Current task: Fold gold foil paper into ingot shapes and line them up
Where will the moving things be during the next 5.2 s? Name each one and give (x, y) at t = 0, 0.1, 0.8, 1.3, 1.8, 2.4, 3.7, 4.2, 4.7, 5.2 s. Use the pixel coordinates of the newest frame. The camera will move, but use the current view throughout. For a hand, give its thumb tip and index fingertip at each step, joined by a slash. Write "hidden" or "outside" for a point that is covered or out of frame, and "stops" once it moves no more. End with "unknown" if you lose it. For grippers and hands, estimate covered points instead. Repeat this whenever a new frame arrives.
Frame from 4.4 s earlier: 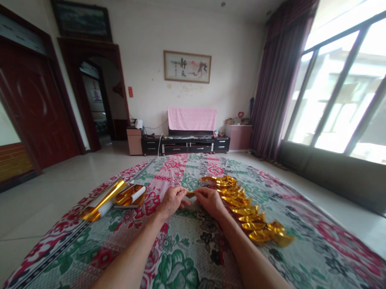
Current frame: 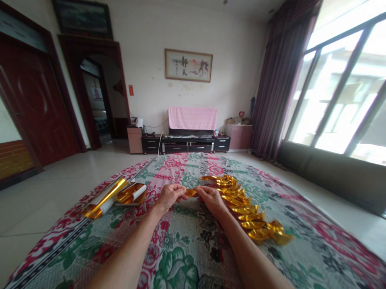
right hand: (197, 188)/(193, 189) (197, 188)/(192, 190) (194, 191)/(190, 192) (198, 187)/(194, 186) (190, 195)/(188, 191) (189, 195)/(187, 191) (191, 195)/(187, 190) (193, 197)/(187, 192) (193, 189)/(191, 189) (193, 189)/(190, 187)

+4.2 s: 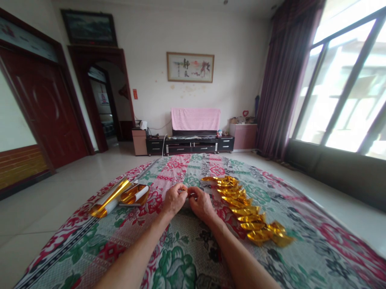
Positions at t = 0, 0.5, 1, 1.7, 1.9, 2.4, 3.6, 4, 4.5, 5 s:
right hand: (193, 198)/(187, 193) (193, 191)/(191, 191) stops

